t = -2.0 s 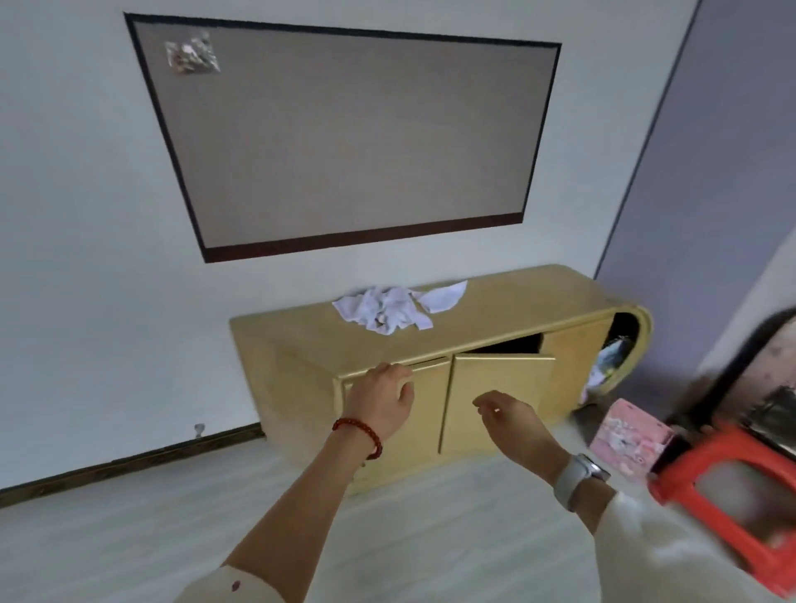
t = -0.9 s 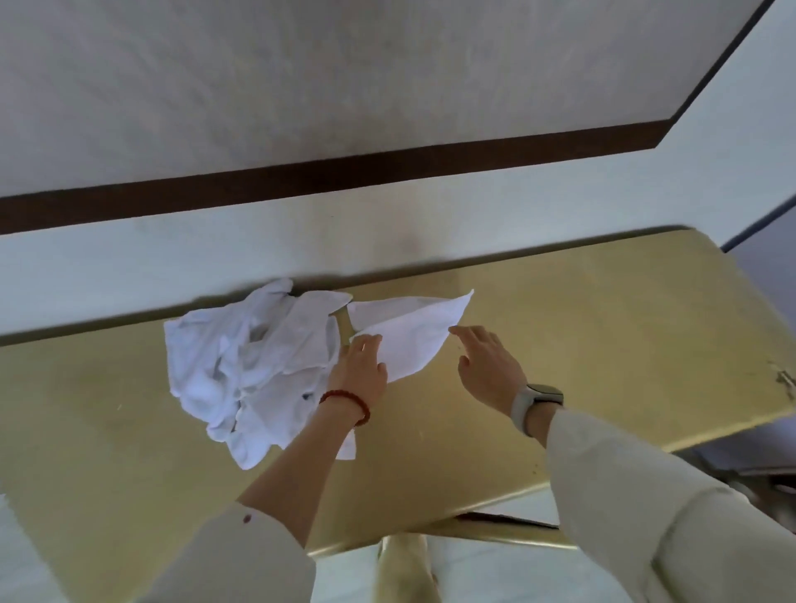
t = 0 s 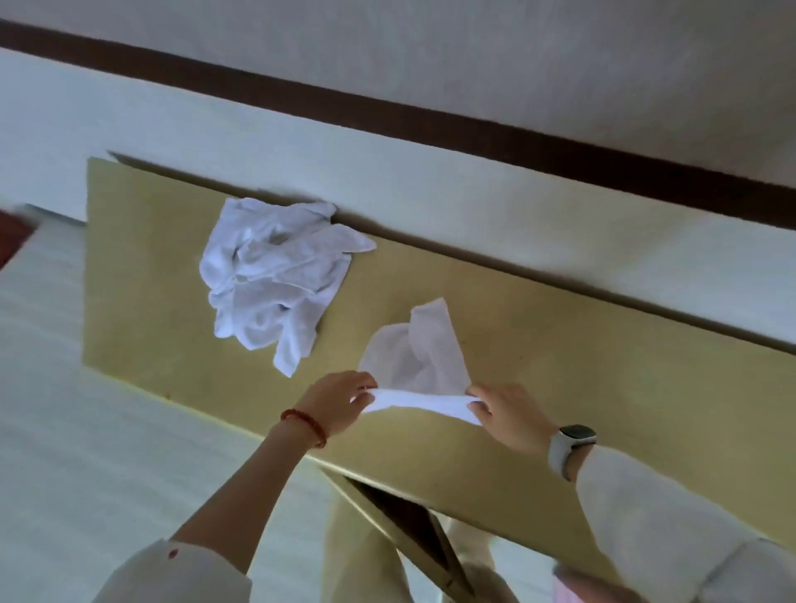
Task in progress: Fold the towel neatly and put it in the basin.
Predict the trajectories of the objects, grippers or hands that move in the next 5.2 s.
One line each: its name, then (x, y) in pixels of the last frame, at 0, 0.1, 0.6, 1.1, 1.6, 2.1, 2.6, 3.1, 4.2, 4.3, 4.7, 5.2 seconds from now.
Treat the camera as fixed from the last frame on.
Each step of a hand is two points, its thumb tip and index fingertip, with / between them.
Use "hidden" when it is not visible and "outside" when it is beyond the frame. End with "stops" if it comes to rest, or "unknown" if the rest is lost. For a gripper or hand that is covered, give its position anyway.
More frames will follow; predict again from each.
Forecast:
small white towel: (418, 367) (428, 404) (400, 277) (432, 389) (436, 381) (432, 373) stops
left hand: (370, 387)/(373, 387) (371, 417)/(372, 419) (249, 255)/(265, 243) (370, 445)/(377, 439) (359, 358)/(362, 356) (358, 346)/(360, 343) (356, 341)/(355, 342) (356, 335)/(344, 335) (349, 362)/(351, 343) (350, 348)/(350, 337) (359, 340)/(360, 344) (357, 330)/(362, 332)
right hand: (471, 396)/(466, 393) (497, 416)/(502, 432) (529, 213)/(509, 205) (529, 424)/(517, 421) (504, 341)/(495, 340) (495, 325)/(488, 327) (494, 324)/(488, 327) (494, 323)/(487, 321) (484, 352)/(482, 323) (466, 357)/(462, 327) (456, 361)/(451, 331) (457, 361)/(452, 332)

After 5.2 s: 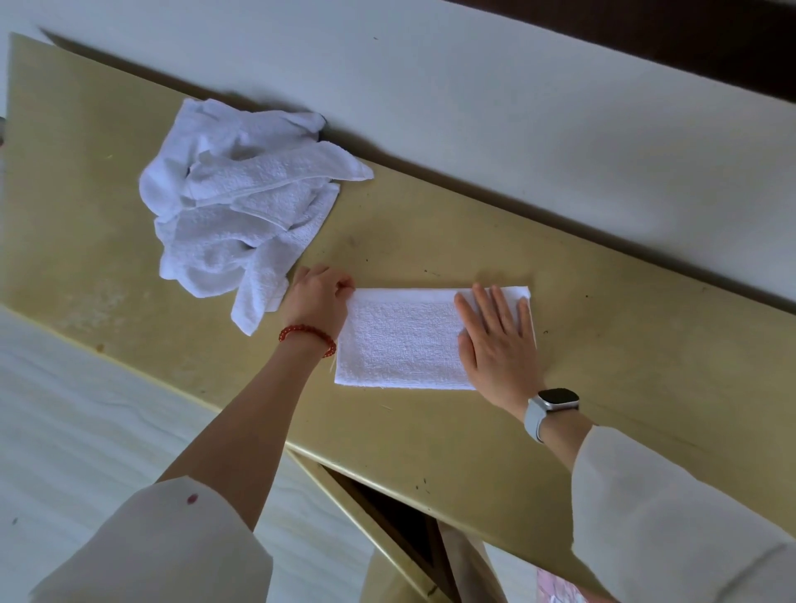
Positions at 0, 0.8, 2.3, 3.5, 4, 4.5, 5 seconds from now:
small white towel: (429, 338) (430, 330) (431, 352) (431, 342) (432, 343) (427, 347) (415, 346)
left hand: (340, 283)/(347, 286) (365, 329)/(365, 290) (372, 289)/(367, 275) (391, 388)/(395, 389) (401, 394)/(405, 396) (392, 369)/(397, 349) (403, 365)/(391, 320)
right hand: (465, 331)/(462, 294) (473, 339)/(474, 300) (452, 247)/(430, 246) (492, 378)/(480, 374) (496, 376)/(484, 372) (473, 354)/(452, 334) (426, 348)/(422, 311)

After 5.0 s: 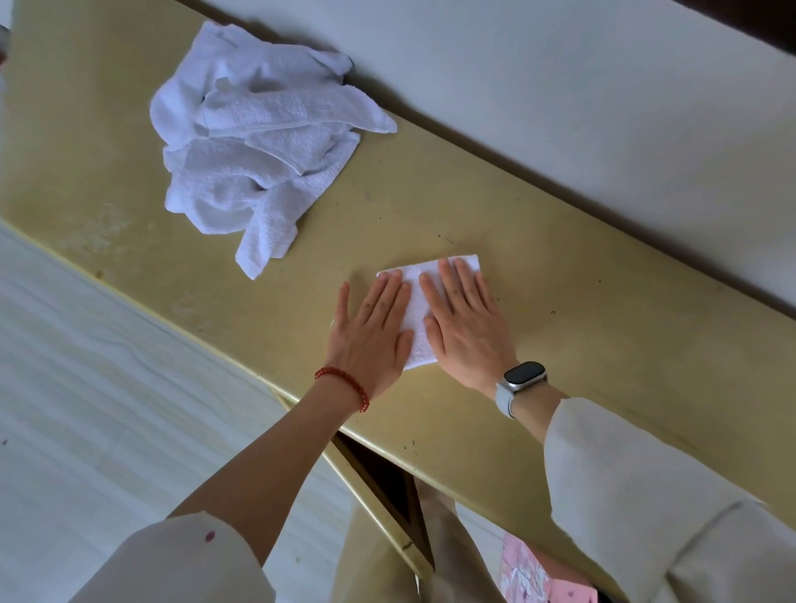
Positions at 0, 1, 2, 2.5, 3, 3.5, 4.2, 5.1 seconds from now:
small white towel: (419, 311) (422, 309) (436, 304) (438, 306) (428, 309) (436, 312) (467, 315) (475, 318)
left hand: (405, 329)/(399, 282) (366, 289)/(382, 277) (442, 341)/(460, 314) (444, 343)/(462, 315) (414, 308)/(409, 268) (395, 332)/(390, 335) (427, 305)/(433, 266) (429, 327)/(432, 306)
right hand: (431, 315)/(430, 277) (426, 331)/(421, 291) (487, 244)/(473, 244) (492, 244)/(473, 251) (437, 303)/(439, 262) (467, 358)/(453, 332) (521, 342)/(520, 353) (522, 297)/(516, 315)

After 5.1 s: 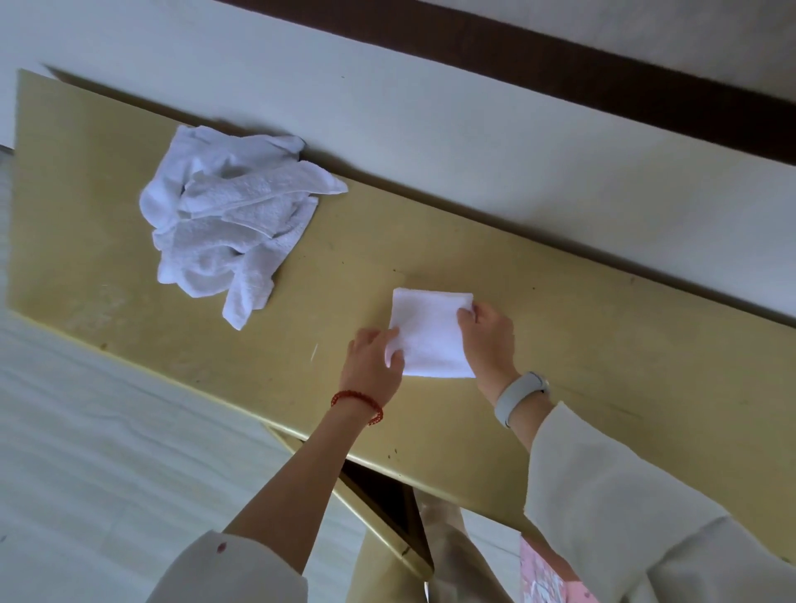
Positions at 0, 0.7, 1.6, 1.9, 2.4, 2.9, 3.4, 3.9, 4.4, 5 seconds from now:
small white towel: (430, 333) (289, 410) hidden hidden hidden hidden hidden hidden hidden hidden
left hand: (394, 347)/(395, 329) (206, 386)/(233, 405) unknown
right hand: (464, 310)/(460, 325) (324, 344)/(326, 371) unknown

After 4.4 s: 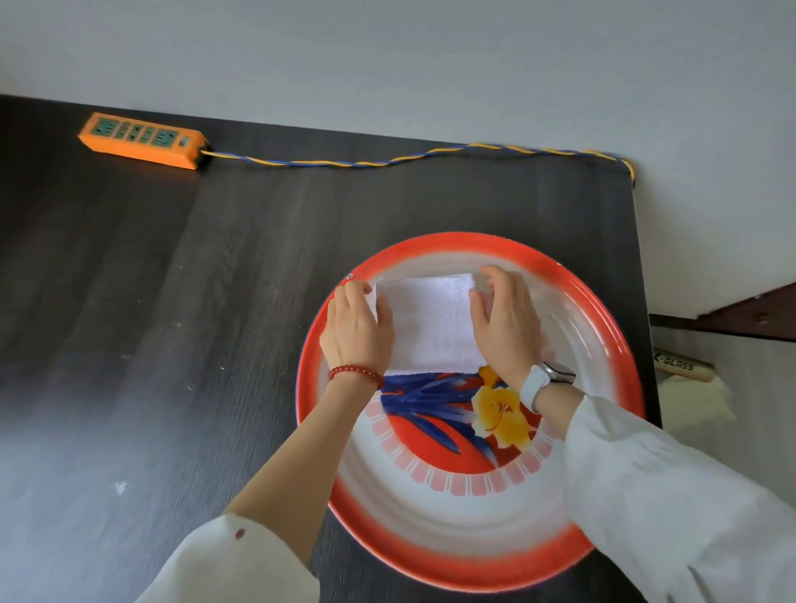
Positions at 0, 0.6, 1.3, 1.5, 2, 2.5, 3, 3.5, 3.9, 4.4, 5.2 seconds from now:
left hand: (378, 294)/(365, 290) (420, 325)/(406, 277) outside unknown
right hand: (473, 291)/(482, 269) (445, 323)/(447, 280) unknown

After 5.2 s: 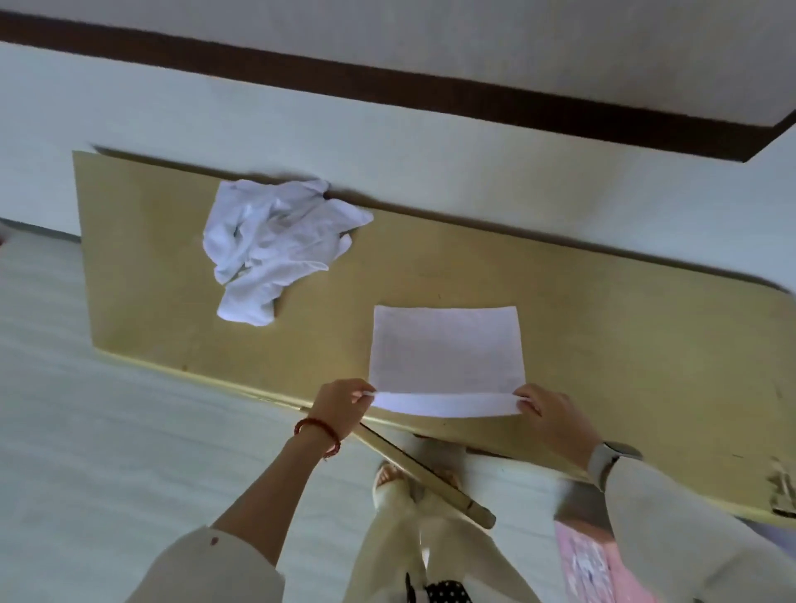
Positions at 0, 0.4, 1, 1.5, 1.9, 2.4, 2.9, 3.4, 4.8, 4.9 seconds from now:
small white towel with label: (446, 358) (451, 349) (449, 343) (446, 341) (446, 342) (449, 339) (444, 342) stops
left hand: (367, 395)/(375, 395) (378, 340)/(379, 346) (377, 309)/(379, 307) (372, 305)/(375, 306) (370, 303)/(371, 306) (385, 300)/(388, 295) (421, 308)/(421, 307) (421, 303)/(422, 306) (414, 311)/(422, 304) (426, 331)/(428, 318)
right hand: (520, 402)/(514, 396) (533, 338)/(526, 338) (516, 303)/(510, 306) (512, 301)/(506, 304) (512, 303)/(507, 305) (507, 301)/(503, 297) (458, 306)/(455, 305) (456, 305)/(455, 307) (460, 335)/(452, 315) (453, 337)/(447, 314)

